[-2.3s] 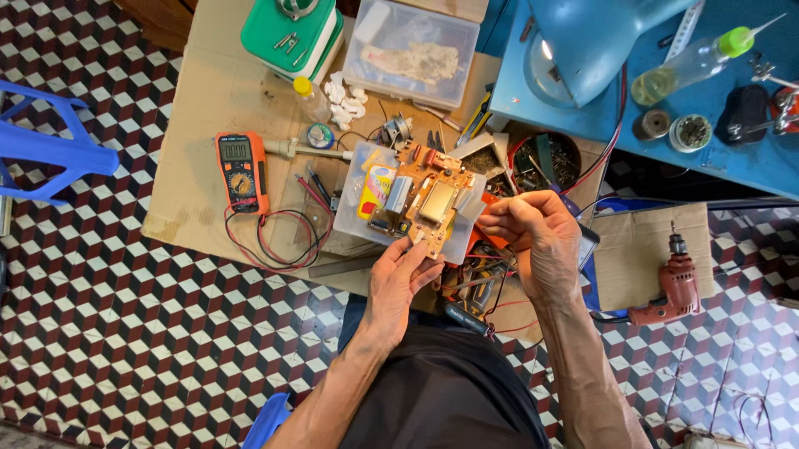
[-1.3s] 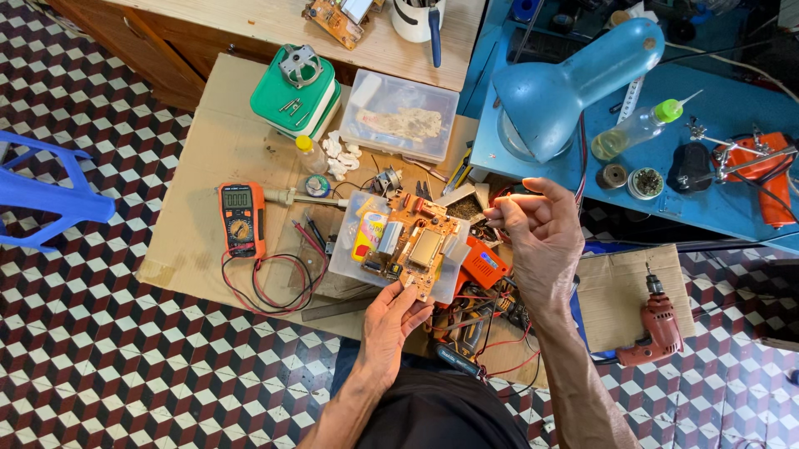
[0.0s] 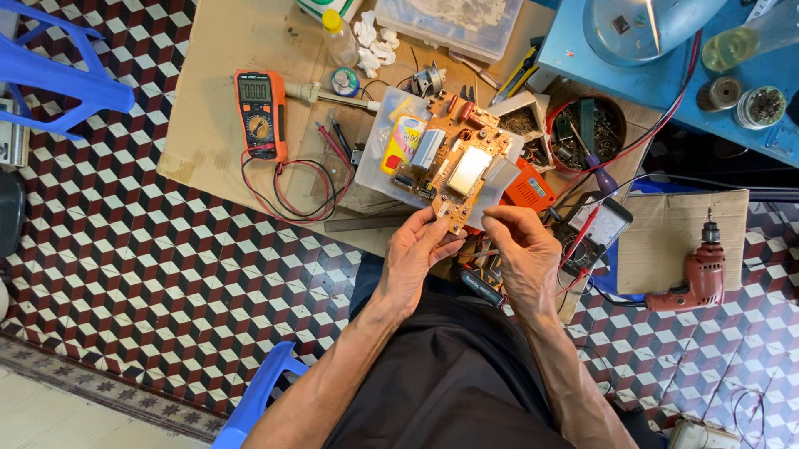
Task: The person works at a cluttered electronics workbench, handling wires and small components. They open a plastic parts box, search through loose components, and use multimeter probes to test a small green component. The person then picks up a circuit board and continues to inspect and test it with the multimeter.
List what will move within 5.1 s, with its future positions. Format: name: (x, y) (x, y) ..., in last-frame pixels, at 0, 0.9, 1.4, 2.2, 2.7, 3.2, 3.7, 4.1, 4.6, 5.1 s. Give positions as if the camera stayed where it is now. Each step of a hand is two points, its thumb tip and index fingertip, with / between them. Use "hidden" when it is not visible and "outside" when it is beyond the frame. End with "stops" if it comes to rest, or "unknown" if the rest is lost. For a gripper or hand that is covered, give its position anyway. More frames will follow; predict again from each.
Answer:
left hand: (442, 220)/(451, 207) (448, 227)/(455, 212) (451, 230)/(455, 210) (459, 231)/(463, 210) (454, 221)/(459, 205) stops
right hand: (488, 220)/(488, 211) (478, 230)/(476, 223) (472, 237)/(473, 227) (478, 238)/(479, 225) (483, 232)/(483, 222) (484, 231)/(483, 221) (477, 234)/(479, 225) (475, 237)/(474, 227) (476, 235)/(474, 224) (478, 233)/(479, 222)

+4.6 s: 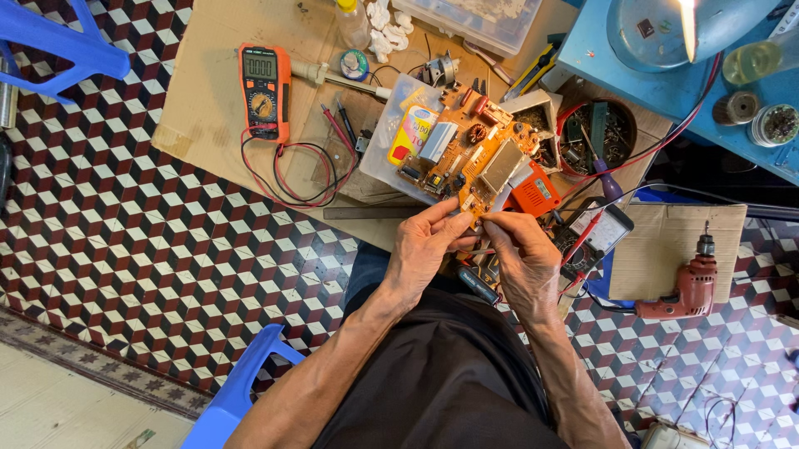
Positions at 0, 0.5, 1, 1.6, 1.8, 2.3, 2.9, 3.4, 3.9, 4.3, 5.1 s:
left hand: (464, 217)/(467, 198) (466, 217)/(471, 200) (466, 218)/(470, 200) (466, 219)/(467, 200) (467, 220)/(465, 200) (468, 222)/(466, 202) (461, 211)/(472, 198) (457, 210)/(445, 171) (464, 214)/(469, 184) (477, 204)/(482, 183) (509, 207)/(522, 178)
right hand: (488, 229)/(487, 217) (490, 227)/(492, 216) (490, 226)/(493, 216) (491, 226)/(495, 221) (490, 226)/(494, 219) (487, 227)/(493, 220) (488, 222)/(489, 204) (484, 226)/(485, 199) (477, 225)/(487, 194) (497, 215)/(501, 184) (525, 208)/(519, 182)

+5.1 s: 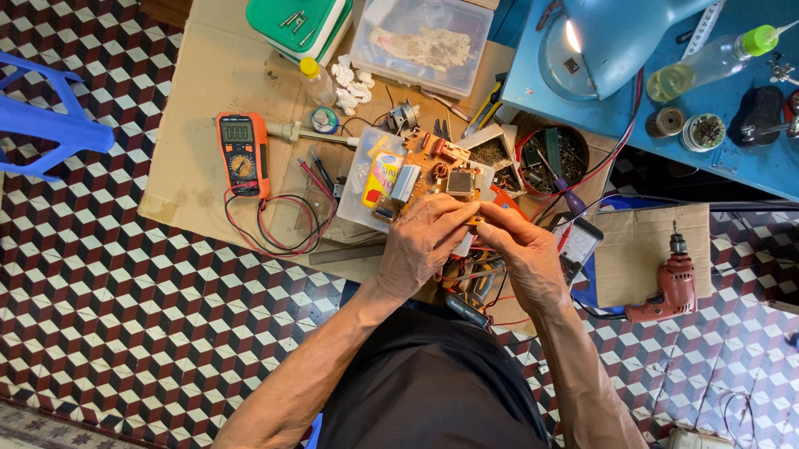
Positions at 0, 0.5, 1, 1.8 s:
left hand: (471, 230)/(477, 203) (472, 235)/(479, 212) (470, 240)/(474, 222) (465, 241)/(474, 217)
right hand: (487, 229)/(480, 205) (505, 223)/(490, 211) (493, 223)/(480, 217) (497, 228)/(485, 216)

